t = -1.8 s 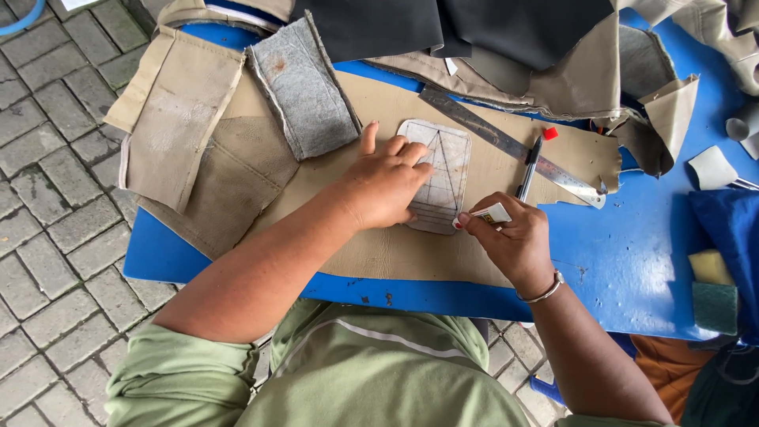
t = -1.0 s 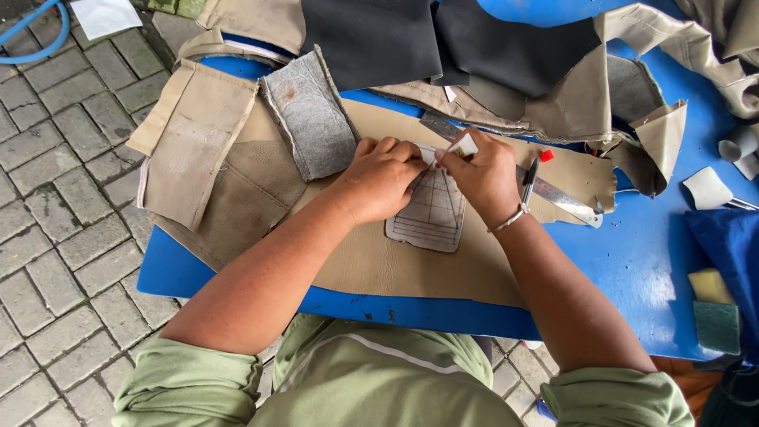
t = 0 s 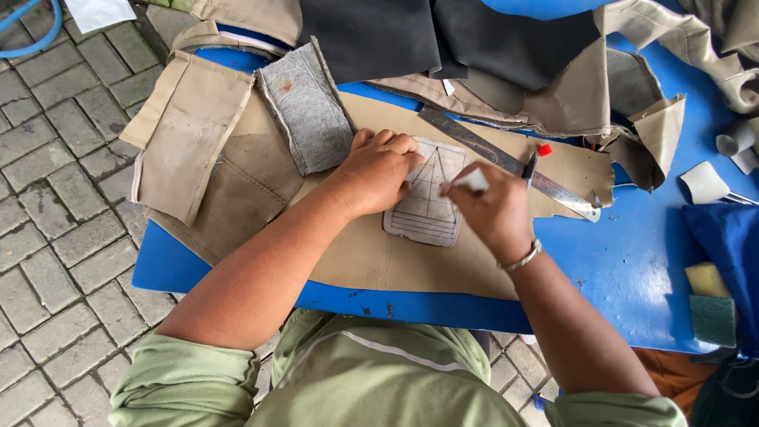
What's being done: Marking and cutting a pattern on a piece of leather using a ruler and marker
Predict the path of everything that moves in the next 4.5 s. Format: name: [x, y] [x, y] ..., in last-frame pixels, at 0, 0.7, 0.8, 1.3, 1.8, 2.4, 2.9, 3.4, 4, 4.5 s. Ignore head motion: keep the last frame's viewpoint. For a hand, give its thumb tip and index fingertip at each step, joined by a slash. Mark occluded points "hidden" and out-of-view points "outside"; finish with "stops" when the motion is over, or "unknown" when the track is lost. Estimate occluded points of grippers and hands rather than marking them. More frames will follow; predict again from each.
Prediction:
small white glue tube: [467, 183] [440, 146] [451, 146] [473, 150] [494, 158] [447, 165] [471, 169] [427, 182] [468, 186] [476, 190]
right hand: [437, 185]/[450, 187] [421, 151]/[434, 150] [434, 153]/[445, 153] [451, 155]/[463, 157] [474, 164]/[484, 165] [427, 170]/[438, 166] [448, 173]/[458, 173] [407, 186]/[420, 181] [444, 194]/[456, 190] [448, 193]/[461, 191]

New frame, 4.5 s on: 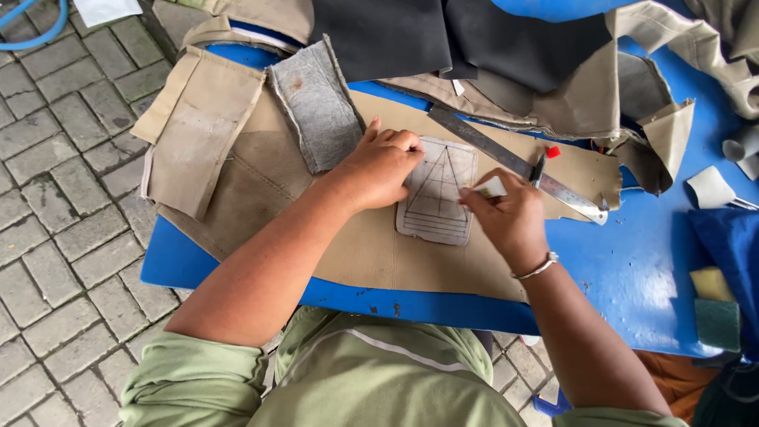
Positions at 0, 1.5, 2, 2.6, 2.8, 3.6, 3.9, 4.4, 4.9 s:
small white glue tube: [486, 190] [431, 203] [439, 204] [496, 213] [503, 214] [456, 215] [492, 217] [443, 218] [462, 220]
left hand: [408, 189]/[417, 160] [409, 211]/[419, 161] [405, 207]/[418, 161] [406, 208]/[417, 161] [405, 208]/[416, 161] [406, 209]/[418, 162] [405, 209]/[417, 163] [404, 215]/[418, 162] [403, 218]/[419, 161]
right hand: [457, 193]/[471, 191] [409, 207]/[421, 203] [418, 208]/[430, 204] [472, 214]/[482, 217] [482, 214]/[492, 217] [434, 218]/[447, 215] [469, 220]/[481, 219] [421, 222]/[431, 216] [437, 223]/[449, 220]

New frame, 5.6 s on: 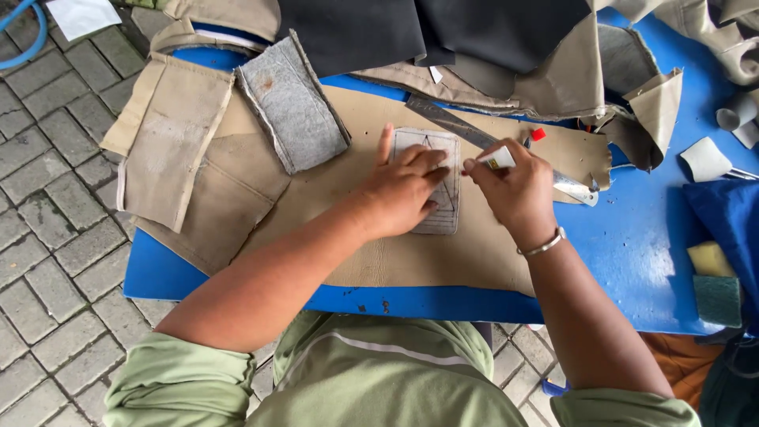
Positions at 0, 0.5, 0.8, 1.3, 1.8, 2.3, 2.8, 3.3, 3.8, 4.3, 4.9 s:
small white glue tube: [493, 160] [478, 131] [477, 146] [481, 189] [477, 215] [441, 115] [413, 120] [408, 166] [407, 206] [433, 212] [482, 214]
left hand: [435, 205]/[446, 173] [439, 213]/[445, 172] [438, 213]/[445, 171] [439, 212]/[445, 171] [440, 208]/[444, 169] [391, 153]/[391, 143] [389, 156]/[386, 146] [382, 154]/[385, 153] [379, 194]/[383, 151] [387, 214]/[385, 147] [385, 214]/[386, 146]
right hand: [466, 164]/[481, 163] [457, 135]/[473, 131] [455, 151]/[475, 151] [461, 193]/[474, 193] [460, 220]/[471, 220] [419, 124]/[432, 118] [397, 131]/[416, 125] [391, 177]/[411, 171] [388, 213]/[400, 206] [416, 217]/[425, 215] [461, 216]/[470, 219]

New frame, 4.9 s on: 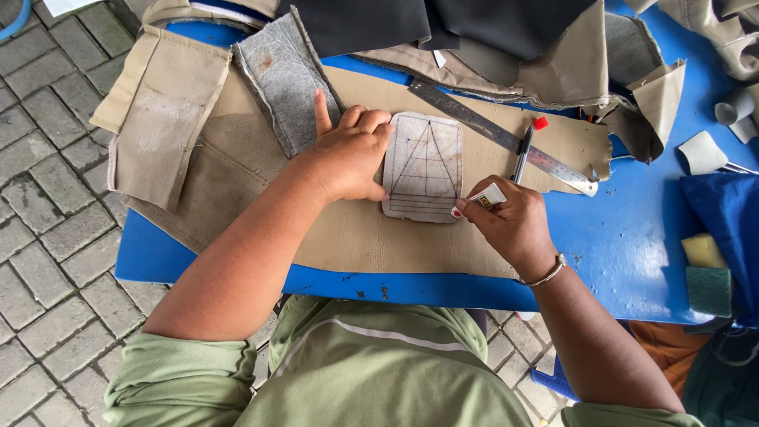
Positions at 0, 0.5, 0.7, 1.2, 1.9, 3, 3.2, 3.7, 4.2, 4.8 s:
small white glue tube: [483, 199] [465, 105] [424, 92] [434, 91] [482, 101] [480, 144] [479, 154] [477, 187] [470, 203] [415, 196]
left hand: [384, 199]/[386, 129] [385, 199]/[391, 131] [394, 184]/[391, 130] [391, 183]/[392, 130] [390, 183]/[391, 132] [391, 184]/[411, 151] [390, 184]/[411, 152] [390, 184]/[411, 150] [395, 197]/[411, 150] [382, 189]/[399, 145]
right hand: [461, 202]/[470, 204] [436, 112]/[450, 110] [402, 101]/[418, 99] [414, 102]/[431, 100] [461, 111]/[473, 112] [461, 153]/[474, 154] [460, 162]/[472, 162] [457, 192]/[469, 193] [450, 207]/[459, 209] [400, 201]/[407, 196]

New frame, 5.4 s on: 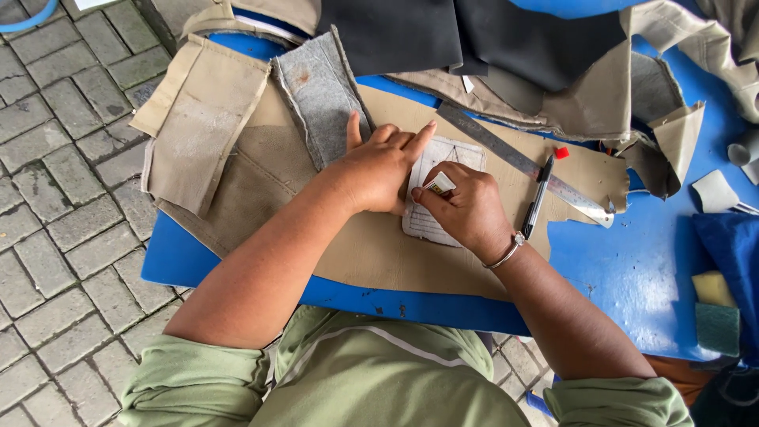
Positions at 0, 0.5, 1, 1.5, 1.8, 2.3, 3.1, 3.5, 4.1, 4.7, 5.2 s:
small white glue tube: [436, 184] [447, 132] [456, 115] [485, 120] [490, 123] [473, 153] [498, 142] [494, 164] [531, 184] [556, 157] [556, 157]
left hand: [402, 213]/[429, 124] [403, 212]/[417, 117] [406, 214]/[420, 130] [407, 213]/[421, 150] [406, 212]/[425, 149] [403, 211]/[423, 157] [426, 174]/[433, 149] [431, 155]/[430, 152] [435, 151]/[443, 147] [434, 148]/[439, 138] [434, 170]/[435, 163]
right hand: [418, 189]/[427, 187] [426, 142]/[439, 141] [433, 125]/[447, 125] [462, 128]/[476, 127] [468, 131]/[481, 129] [450, 160]/[461, 158] [467, 144]/[479, 145] [468, 168]/[483, 164] [511, 167]/[532, 175] [478, 154]/[480, 136] [462, 166]/[464, 154]

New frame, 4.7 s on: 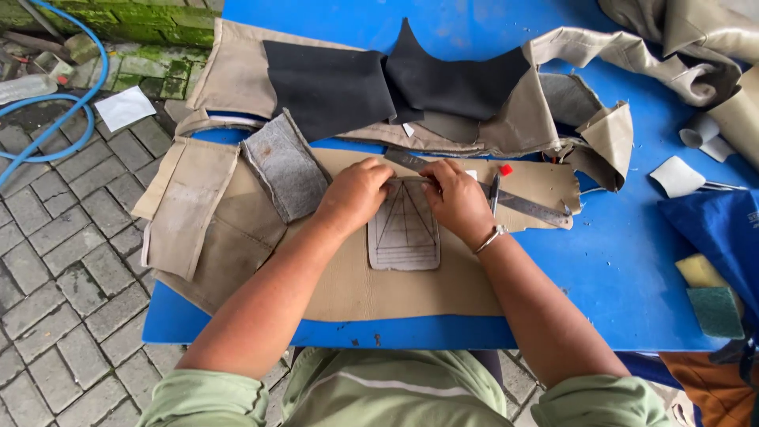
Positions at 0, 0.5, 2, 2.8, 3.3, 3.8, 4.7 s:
left hand: [388, 188]/[390, 179] [390, 207]/[389, 201] [381, 208]/[386, 201] [387, 194]/[392, 191] [384, 207]/[382, 213] [399, 212]/[400, 204] [401, 212]/[397, 198]
right hand: [425, 186]/[423, 171] [414, 199]/[413, 188] [413, 205]/[410, 193] [422, 202]/[418, 194] [432, 206]/[422, 206] [441, 203]/[433, 197] [434, 207]/[434, 212]

